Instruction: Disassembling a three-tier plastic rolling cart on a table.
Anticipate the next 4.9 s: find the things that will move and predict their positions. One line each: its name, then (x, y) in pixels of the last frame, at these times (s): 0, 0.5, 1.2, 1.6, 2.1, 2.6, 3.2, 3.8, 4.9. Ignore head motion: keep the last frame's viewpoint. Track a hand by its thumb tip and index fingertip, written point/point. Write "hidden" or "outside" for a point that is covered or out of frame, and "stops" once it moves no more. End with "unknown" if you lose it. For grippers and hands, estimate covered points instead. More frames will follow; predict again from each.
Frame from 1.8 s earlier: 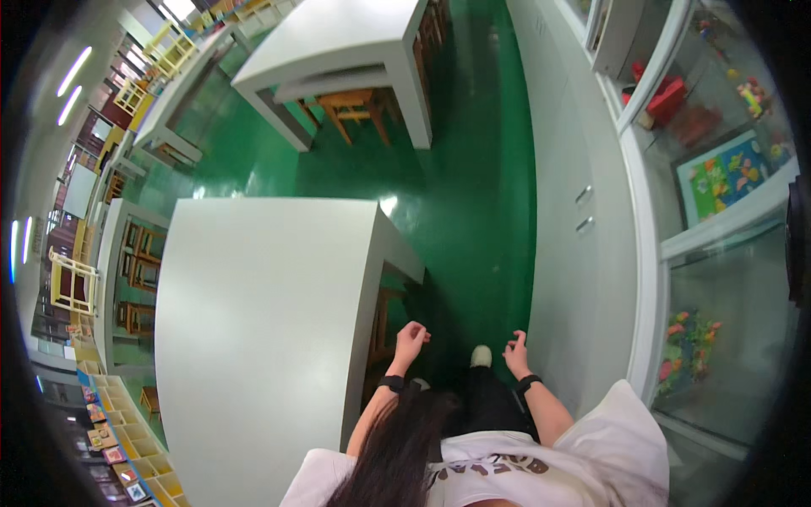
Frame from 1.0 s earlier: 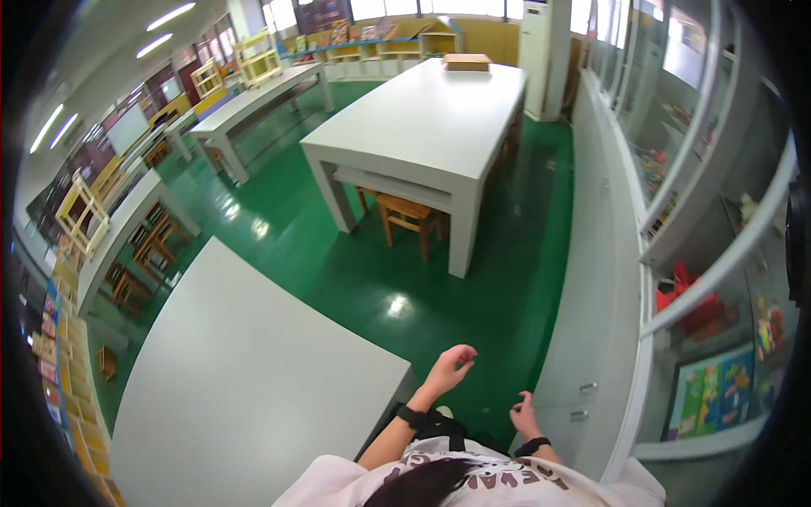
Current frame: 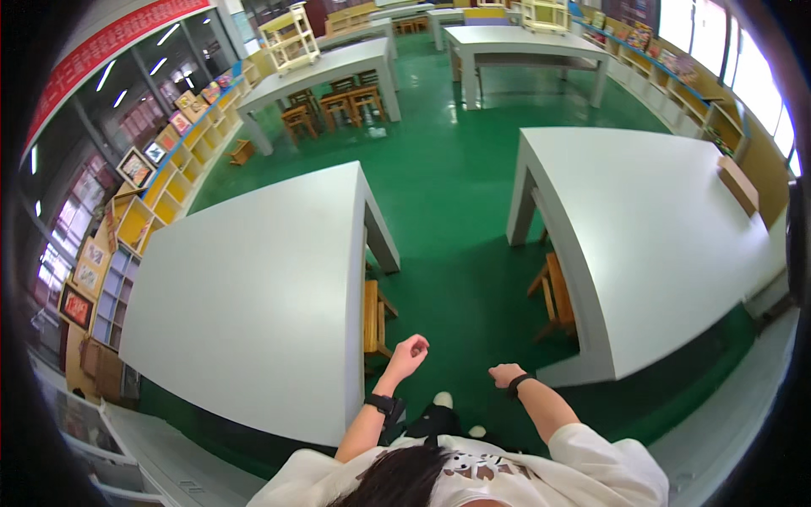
left hand: (425, 347)/(424, 343) (414, 265)/(412, 263) (392, 179)/(392, 176) (360, 170)/(361, 167) (314, 180)/(313, 178) (267, 208)/(267, 207) (220, 188)/(220, 187) (192, 195)/(192, 195) (207, 161)/(208, 160)
right hand: (498, 379)/(495, 374) (490, 291)/(491, 292) (469, 190)/(469, 190) (485, 173)/(486, 177) (415, 135)/(417, 137) (315, 139)/(316, 140) (291, 147)/(294, 149) (247, 148)/(249, 149) (241, 144)/(243, 145)

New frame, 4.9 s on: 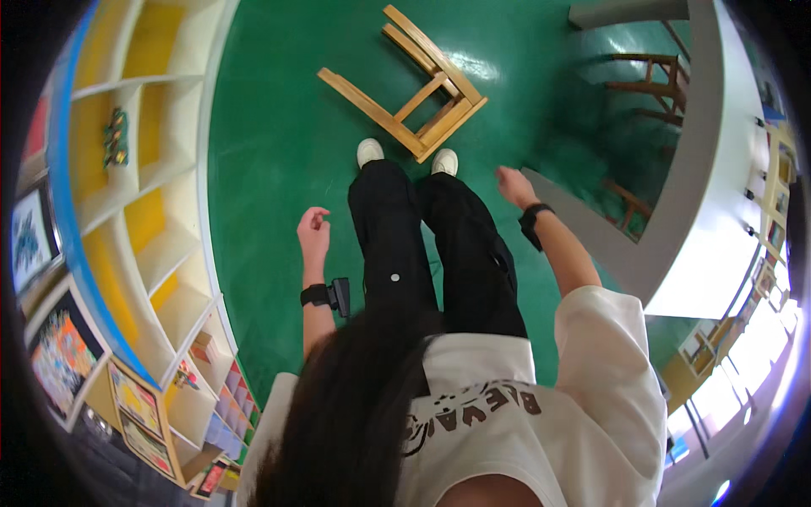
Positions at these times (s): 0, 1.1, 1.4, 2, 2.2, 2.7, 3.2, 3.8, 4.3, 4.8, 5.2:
wooden stool: (418, 94) (425, 91) (470, 102) (523, 99) (555, 101) (589, 108) (586, 111) (603, 104) (605, 103) (625, 102) (625, 102)
left hand: (323, 220)/(326, 212) (342, 179)/(332, 166) (391, 132)/(389, 134) (489, 69)/(491, 51) (519, 66)/(527, 49) (563, 81)/(564, 68) (545, 65)/(549, 64) (613, 36)/(613, 54) (627, 35)/(622, 53) outside outside
right hand: (502, 180)/(499, 172) (443, 146)/(438, 127) (473, 134)/(475, 114) (545, 104)/(539, 103) (577, 106)/(566, 104) (569, 150)/(587, 183) (540, 164)/(548, 182) (569, 172)/(575, 175) (579, 177)/(581, 179) (497, 197)/(496, 194) (523, 185)/(519, 180)

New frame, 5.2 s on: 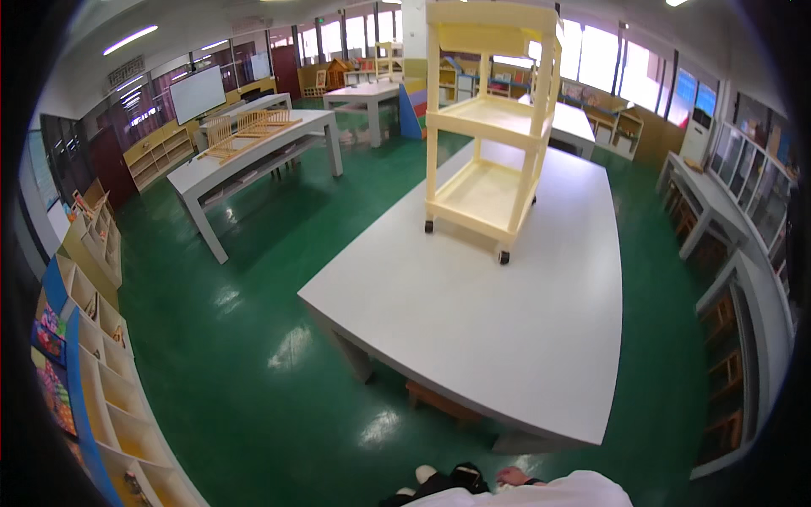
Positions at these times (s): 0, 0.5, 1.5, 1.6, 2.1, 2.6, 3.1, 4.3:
cream three-tier plastic rolling cart: (489, 127) (489, 127) (489, 127) (489, 127) (489, 127) (489, 127) (489, 127) (520, 118)
left hand: outside outside (230, 276)/(233, 278) (231, 271)/(234, 273) (278, 215)/(280, 217) (357, 167)/(361, 168) (437, 106)/(438, 107) (502, 29)/(513, 38)
right hand: (500, 476)/(496, 476) (430, 440)/(427, 437) (287, 324)/(291, 326) (284, 325)/(288, 327) (298, 255)/(305, 265) (315, 194)/(317, 207) (392, 136)/(397, 144) (503, 43)/(501, 18)

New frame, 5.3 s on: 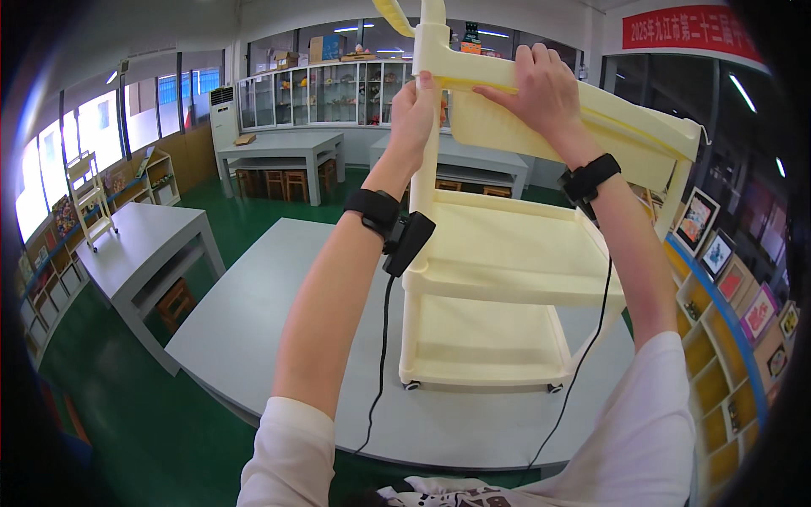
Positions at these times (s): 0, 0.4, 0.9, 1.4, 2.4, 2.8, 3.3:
cream three-tier plastic rolling cart: (526, 234) (521, 228) (523, 241) (515, 251) (444, 275) (440, 317) (460, 335)
left hand: (426, 66)/(441, 90) (426, 63)/(448, 99) (438, 63)/(455, 102) (437, 44)/(456, 79) (423, 21)/(428, 22) (330, 158)/(328, 153) (317, 257)/(317, 256)
right hand: (480, 85)/(522, 65) (463, 72)/(480, 52) (487, 63)/(492, 53) (547, 249)/(589, 257) (537, 199)/(539, 201) (485, 212)/(488, 217) (473, 253)/(477, 257)

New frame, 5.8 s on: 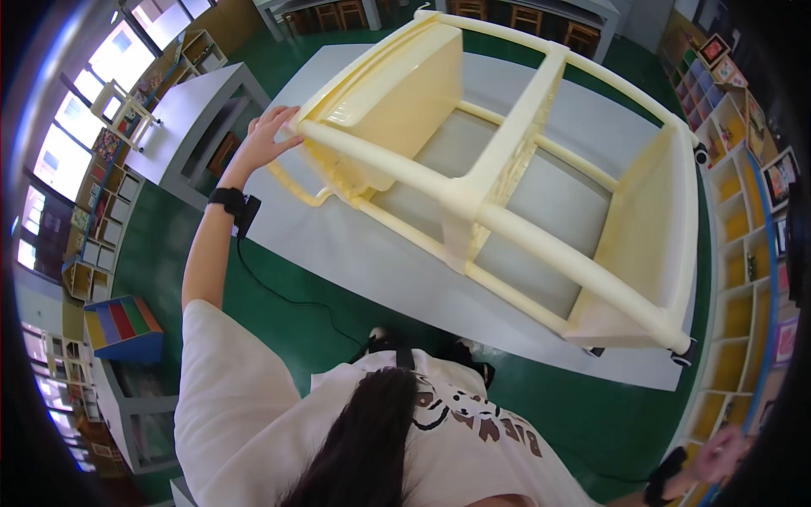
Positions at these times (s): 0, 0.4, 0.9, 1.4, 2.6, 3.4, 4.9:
cream three-tier plastic rolling cart: (507, 171) (436, 153) (407, 136) (405, 134) (355, 136) (341, 142) (496, 239)
left hand: (301, 135)/(297, 105) (316, 142)/(317, 119) (303, 176)/(313, 153) (294, 180)/(300, 159) (276, 174)/(294, 164) (255, 211)/(269, 217) (347, 255)/(343, 250)
right hand: (732, 424)/(738, 421) (416, 197)/(421, 161) (369, 183)/(368, 172) (363, 188)/(361, 179) (306, 181)/(320, 158) (288, 219)/(296, 200) (344, 266)/(369, 248)

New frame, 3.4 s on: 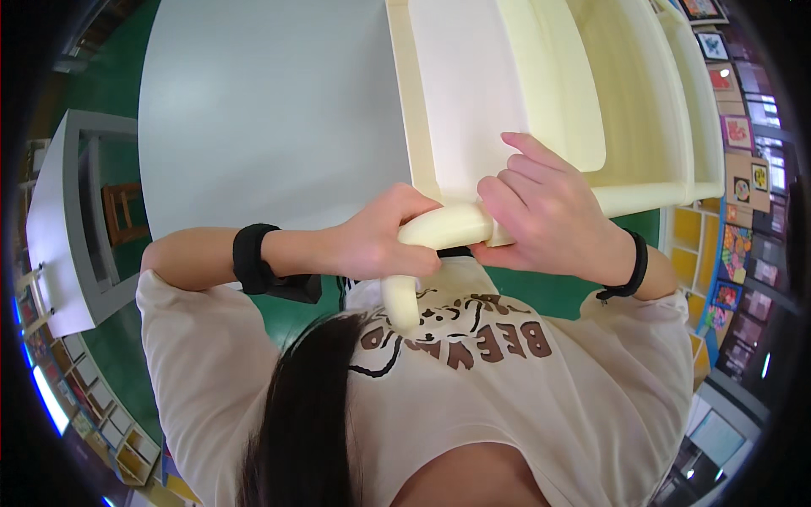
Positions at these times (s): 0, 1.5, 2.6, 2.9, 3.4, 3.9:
cream three-tier plastic rolling cart: (608, 108) (612, 136) (595, 114) (597, 116) (601, 126) (590, 126)
left hand: (431, 264)/(436, 248) (410, 201)/(390, 197) (391, 210)/(386, 205) (388, 211)/(382, 204) (381, 198)/(379, 195) (389, 202)/(387, 195)
right hand: (478, 231)/(504, 200) (435, 217)/(450, 181) (449, 208)/(451, 186) (458, 212)/(459, 191) (433, 200)/(437, 185) (433, 244)/(432, 236)

